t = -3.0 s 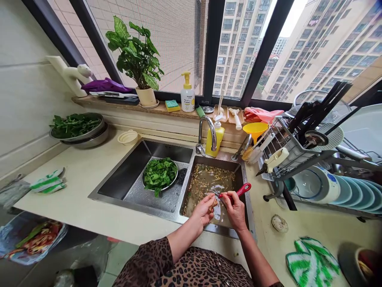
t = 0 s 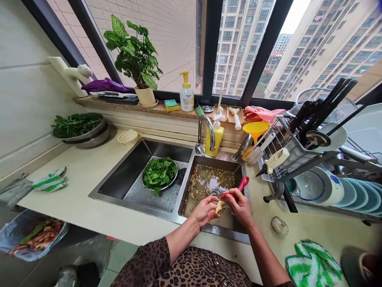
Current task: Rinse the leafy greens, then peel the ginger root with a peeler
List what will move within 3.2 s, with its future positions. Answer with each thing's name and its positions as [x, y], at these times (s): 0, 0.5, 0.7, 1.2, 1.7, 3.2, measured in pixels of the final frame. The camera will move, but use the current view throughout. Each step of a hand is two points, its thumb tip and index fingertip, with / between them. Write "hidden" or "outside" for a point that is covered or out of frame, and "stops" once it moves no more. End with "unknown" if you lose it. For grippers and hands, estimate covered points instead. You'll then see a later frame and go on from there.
right hand: [227, 195]/[225, 195] [224, 195]/[226, 198] [230, 194]/[230, 194] [223, 196]/[223, 195] [224, 197]/[224, 196] [220, 204]/[219, 199]

